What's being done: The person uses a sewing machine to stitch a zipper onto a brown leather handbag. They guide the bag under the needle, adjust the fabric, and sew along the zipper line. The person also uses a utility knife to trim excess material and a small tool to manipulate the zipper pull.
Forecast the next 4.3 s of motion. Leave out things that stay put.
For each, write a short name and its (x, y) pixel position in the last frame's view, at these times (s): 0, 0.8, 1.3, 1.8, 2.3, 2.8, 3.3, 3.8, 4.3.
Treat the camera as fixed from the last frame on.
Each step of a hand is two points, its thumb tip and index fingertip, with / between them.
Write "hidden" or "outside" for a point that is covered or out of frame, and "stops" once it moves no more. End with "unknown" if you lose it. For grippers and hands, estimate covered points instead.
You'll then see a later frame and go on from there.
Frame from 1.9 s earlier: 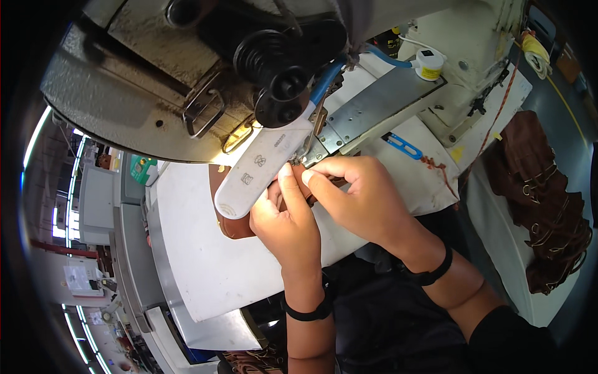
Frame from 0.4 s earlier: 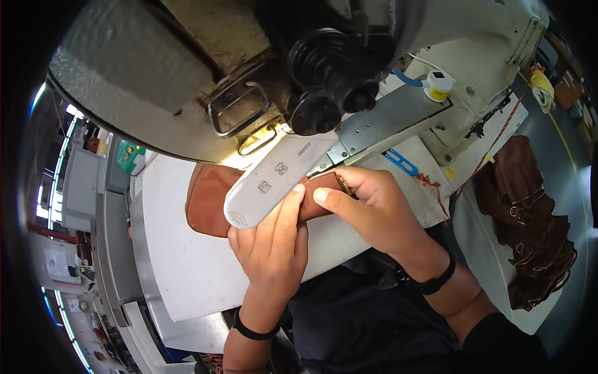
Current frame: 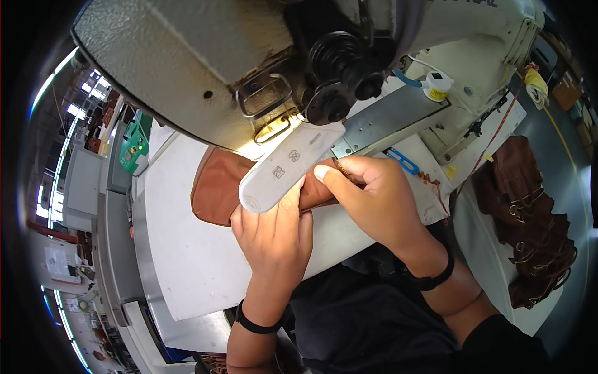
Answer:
brown leather handbag: (229, 185) (228, 183) (230, 179) (228, 181) (224, 185) (229, 177) (220, 182) (300, 174) (302, 178)
left hand: (297, 210)/(297, 176) (294, 204)/(302, 176) (295, 199)/(303, 173) (294, 198)/(302, 176) (293, 198)/(301, 172) (295, 200)/(299, 173) (333, 224)/(299, 179) (320, 188)/(291, 155) (305, 191)/(294, 168)
right hand: (326, 170)/(337, 185) (337, 148)/(331, 159) (323, 160)/(332, 149) (324, 157)/(331, 144) (325, 152)/(330, 145) (324, 150)/(331, 140) (324, 153)/(328, 148) (337, 130)/(346, 117) (313, 132)/(332, 121)

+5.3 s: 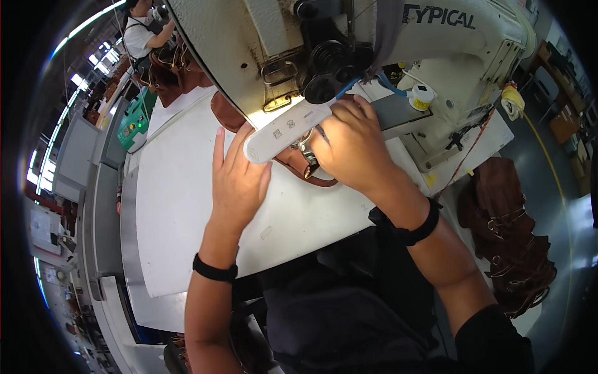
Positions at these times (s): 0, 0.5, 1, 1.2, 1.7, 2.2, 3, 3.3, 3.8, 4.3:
brown leather handbag: (285, 159) (233, 141) (244, 142) (247, 140) (241, 142) (245, 138) (233, 143) (231, 140) (228, 145) (227, 145)
left hand: (265, 163)/(268, 138) (270, 178)/(284, 153) (273, 181)/(293, 159) (278, 185)/(299, 163) (278, 190)/(290, 169) (281, 183)/(301, 158) (277, 175)/(298, 157) stops
right hand: (312, 128)/(320, 123) (320, 151)/(331, 143) (524, 77)/(510, 59) unknown

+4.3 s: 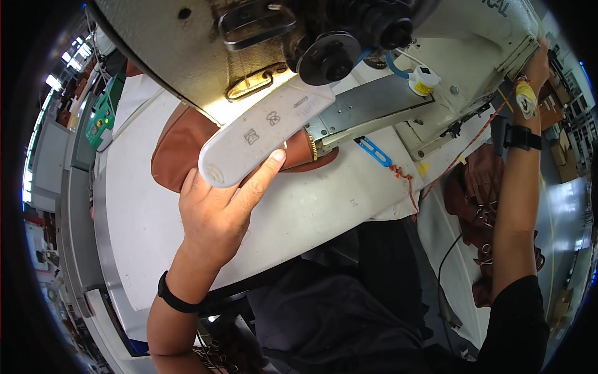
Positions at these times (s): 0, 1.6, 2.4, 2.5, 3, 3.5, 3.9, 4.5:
brown leather handbag: (190, 142) (201, 140) (196, 143) (198, 142) (214, 142) (288, 106) (261, 145) (267, 137)
left hand: (250, 177)/(276, 154) (254, 171)/(280, 148) (253, 174)/(278, 152) (255, 174)/(279, 152) (294, 223)/(237, 173) (279, 162)/(272, 117) (247, 161)/(247, 125) (256, 165)/(265, 146)
right hand: (544, 42)/(526, 35) outside/(517, 8) (523, 0)/(519, 6) unknown

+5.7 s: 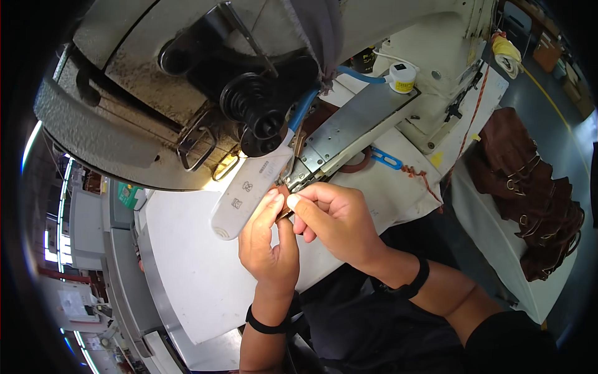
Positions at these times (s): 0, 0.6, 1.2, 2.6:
brown leather handbag: (283, 192) (284, 191) (294, 155) (267, 173)
left hand: (278, 214)/(279, 197) (278, 210)/(278, 196) (270, 199)/(274, 186) (275, 215)/(262, 166)
right hand: (293, 202)/(288, 212) (291, 197)/(287, 211) (310, 210)/(306, 215) (292, 165)/(280, 164)

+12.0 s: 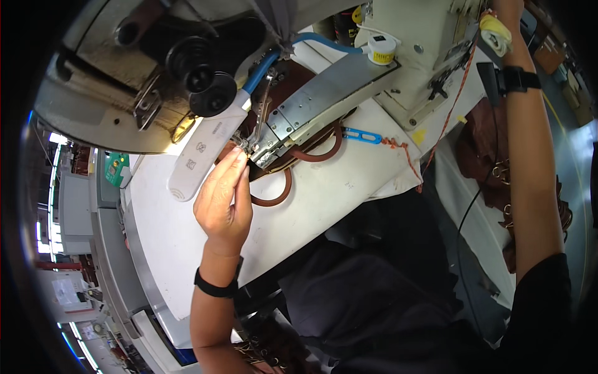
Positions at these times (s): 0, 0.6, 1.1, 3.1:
brown leather handbag: (271, 108) (234, 144) (227, 179) (284, 245)
left hand: (242, 169)/(242, 157) (211, 153)/(214, 122) (210, 214)/(207, 177) (237, 161)/(243, 158)

